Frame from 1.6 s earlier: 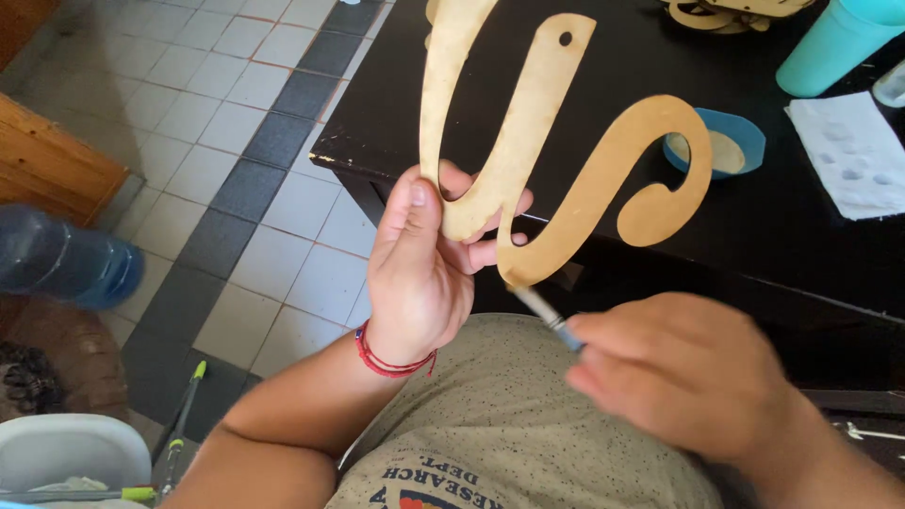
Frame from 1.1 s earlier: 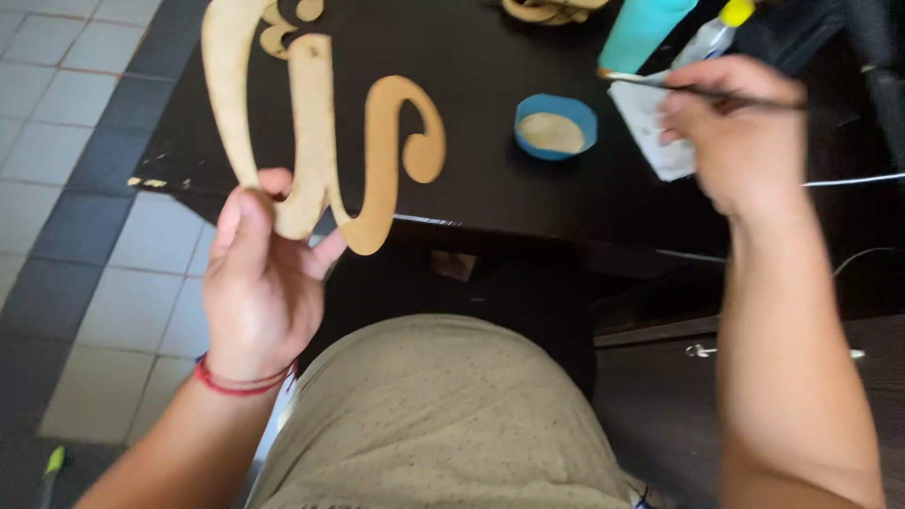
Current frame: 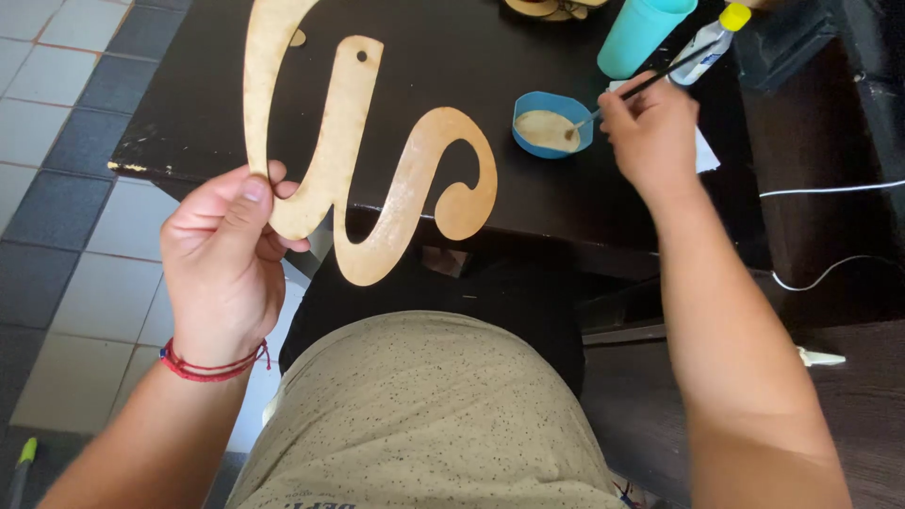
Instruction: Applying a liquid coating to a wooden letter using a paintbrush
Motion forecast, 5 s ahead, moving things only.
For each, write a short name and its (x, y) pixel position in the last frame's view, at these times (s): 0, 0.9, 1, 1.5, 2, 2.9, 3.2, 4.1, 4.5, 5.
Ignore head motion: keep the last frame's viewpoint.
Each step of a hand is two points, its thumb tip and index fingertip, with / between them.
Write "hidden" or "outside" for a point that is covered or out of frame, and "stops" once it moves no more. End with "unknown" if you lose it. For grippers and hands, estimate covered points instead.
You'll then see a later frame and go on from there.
large wooden cursive letter M: (335, 153) (360, 161) (364, 163) (366, 159) (369, 167) (369, 166) (367, 162) (380, 172) (384, 176) (388, 178)
black-handled paintbrush: (643, 86) (623, 198) (575, 251) (458, 281) (502, 265) (500, 287) (464, 335) (495, 318) (500, 321) (500, 323)
left hand: (261, 187)/(275, 170) (282, 189)/(295, 175) (283, 191)/(296, 174) (286, 197)/(296, 180) (277, 193)/(294, 185) (280, 187)/(298, 179) (282, 187)/(298, 179) (288, 193)/(304, 183) (293, 193)/(311, 187) (295, 195)/(312, 190)
right hand: (611, 91)/(611, 106) (627, 193)/(634, 188) (547, 232)/(561, 231) (414, 246)/(415, 241) (458, 228)/(454, 213) (450, 259)/(441, 252) (413, 304)/(420, 301) (433, 292)/(441, 291) (427, 294)/(436, 298) (428, 291)/(435, 297)

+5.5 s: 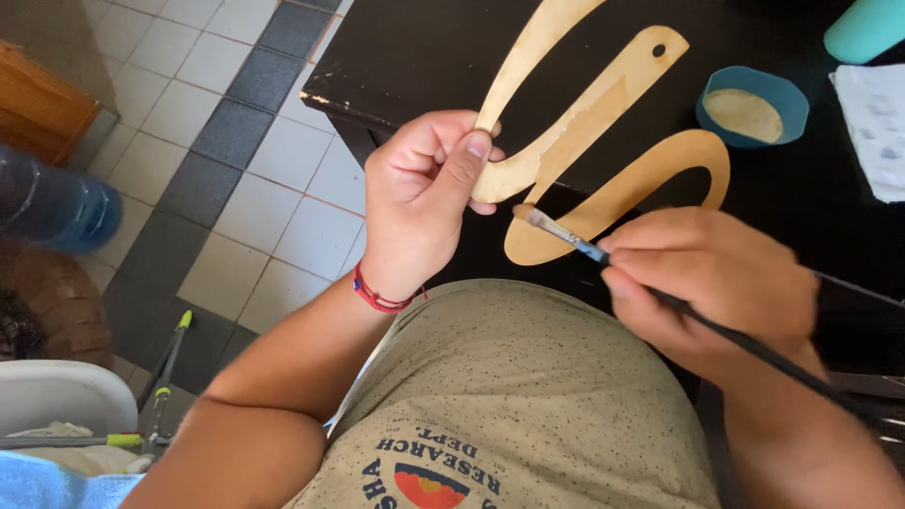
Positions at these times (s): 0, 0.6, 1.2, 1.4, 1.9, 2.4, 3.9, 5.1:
large wooden cursive letter M: (577, 130) (580, 133) (579, 142) (581, 142) (588, 153) (586, 155) (563, 185) (556, 186)
black-handled paintbrush: (684, 308) (724, 279) (664, 336) (733, 302) (646, 348) (627, 329) (779, 297) (763, 372)
left hand: (479, 137)/(493, 140) (482, 146)/(493, 143) (474, 149)/(487, 147) (472, 147)/(490, 155) (486, 150)/(498, 160) (483, 157)/(495, 161) (458, 175)/(478, 173) (459, 138)/(480, 150)
right hand: (606, 262)/(603, 267) (656, 223)/(655, 237) (608, 283)/(629, 283) (710, 231)/(710, 263) (596, 300)/(629, 303) (591, 282)/(602, 279) (708, 225)/(710, 232) (681, 300)/(678, 313)

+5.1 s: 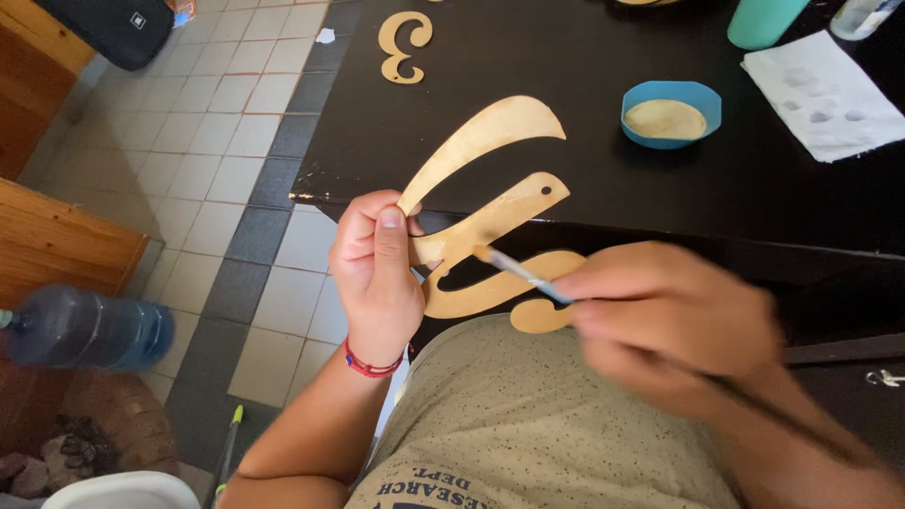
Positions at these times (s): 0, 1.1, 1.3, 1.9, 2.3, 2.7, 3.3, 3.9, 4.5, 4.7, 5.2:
large wooden cursive letter M: (481, 229) (485, 226) (486, 229) (487, 235) (486, 227) (489, 228) (489, 234) (497, 236) (493, 226) (500, 215) (511, 207)
black-handled paintbrush: (658, 351) (712, 342) (667, 342) (727, 316) (717, 311) (685, 325) (632, 357) (605, 357) (665, 353) (592, 376) (584, 357)
left hand: (387, 212)/(412, 215) (401, 203)/(420, 215) (401, 204)/(419, 217) (403, 207)/(421, 221) (396, 208)/(416, 219) (396, 211)/(417, 224) (399, 216)/(419, 228) (405, 214)/(423, 224) (394, 205)/(416, 221) (402, 202)/(423, 215) (421, 207)/(440, 220)
right hand: (582, 303)/(578, 315) (639, 297)/(651, 303) (614, 293)/(619, 306) (669, 283)/(660, 275) (662, 255)/(651, 275) (636, 258)/(622, 275) (596, 293)/(619, 351) (591, 315)/(588, 328) (624, 294)/(619, 300) (576, 319)/(556, 325) (559, 315)/(552, 309)

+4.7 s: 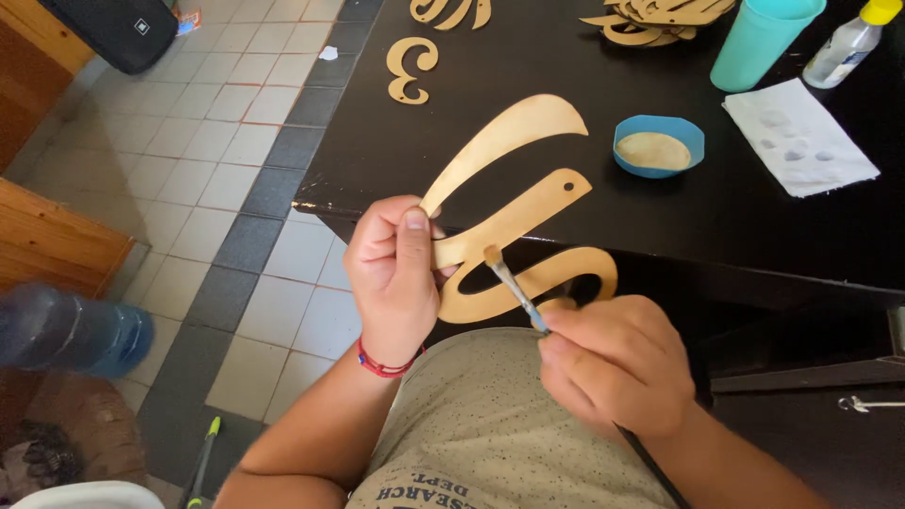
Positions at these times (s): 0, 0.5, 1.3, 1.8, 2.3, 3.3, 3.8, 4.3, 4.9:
large wooden cursive letter M: (503, 229) (515, 222) (514, 224) (513, 214) (509, 217) (511, 229) (485, 267) (482, 260) (525, 232)
black-handled paintbrush: (587, 382) (578, 366) (612, 362) (599, 364) (658, 341) (614, 357) (606, 303) (599, 260) (643, 246)
left hand: (413, 213)/(430, 226) (431, 218)/(447, 231) (431, 220)/(447, 235) (429, 217)/(446, 230) (423, 213)/(441, 229) (430, 219)/(443, 238) (460, 217)/(468, 227) (484, 190)/(498, 191) (357, 247)/(453, 252)
right hand: (572, 329)/(555, 333) (555, 326)/(549, 320) (573, 296)/(577, 330) (560, 304)/(553, 332) (609, 282)/(606, 307) (567, 306)/(568, 318) (759, 247)/(690, 247) (564, 274)/(568, 280) (591, 251)/(580, 253)

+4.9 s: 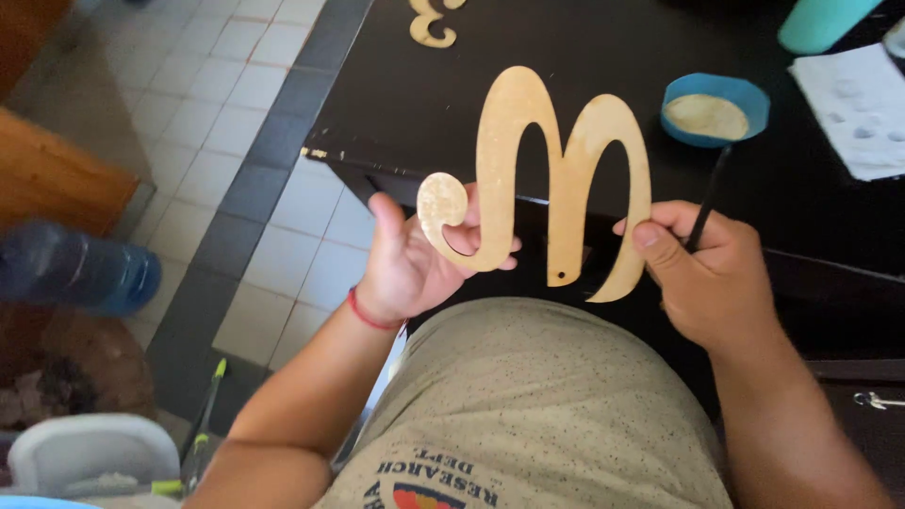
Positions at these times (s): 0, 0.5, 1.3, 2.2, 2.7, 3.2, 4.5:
large wooden cursive letter M: (568, 198) (538, 207) (526, 198) (515, 218) (478, 227) (491, 230) (501, 246)
black-handled paintbrush: (700, 223) (760, 207) (849, 75) (862, 70) (823, 148) (744, 212) (680, 352)
left hand: (380, 201)/(486, 215) (370, 227)/(499, 209) (364, 232)/(484, 205) (352, 205)/(474, 219) (309, 191)/(426, 218) (311, 207)/(438, 230) (323, 225)/(444, 249)
right hand: (639, 225)/(624, 226) (750, 178)/(696, 181) (783, 94)/(776, 88) (839, 60)/(849, 68) (799, 142)/(779, 147) (696, 194)/(709, 192) (585, 281)/(602, 278)

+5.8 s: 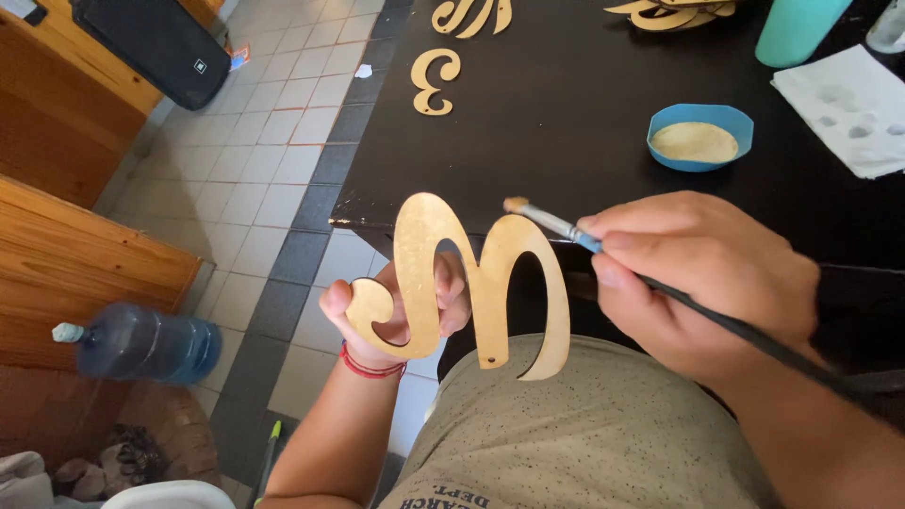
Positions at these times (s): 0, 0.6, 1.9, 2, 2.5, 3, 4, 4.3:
large wooden cursive letter M: (489, 290) (489, 294) (483, 301) (478, 295) (473, 292) (488, 299) (507, 300) (501, 289)
black-handled paintbrush: (672, 293) (692, 288) (715, 305) (708, 287) (684, 388) (615, 432) (616, 401) (629, 425)
left hand: (336, 289)/(443, 299) (339, 287)/(436, 304) (327, 285)/(430, 307) (328, 286)/(430, 307) (322, 282)/(424, 300) (334, 283)/(437, 301) (354, 281)/(458, 300) (343, 270)/(450, 290)
right hand: (603, 244)/(604, 249) (629, 247)/(630, 268) (636, 270)/(635, 285) (626, 260)/(627, 270) (612, 346)/(624, 345) (555, 400)/(570, 392) (561, 398)/(565, 378) (579, 429)/(585, 403)

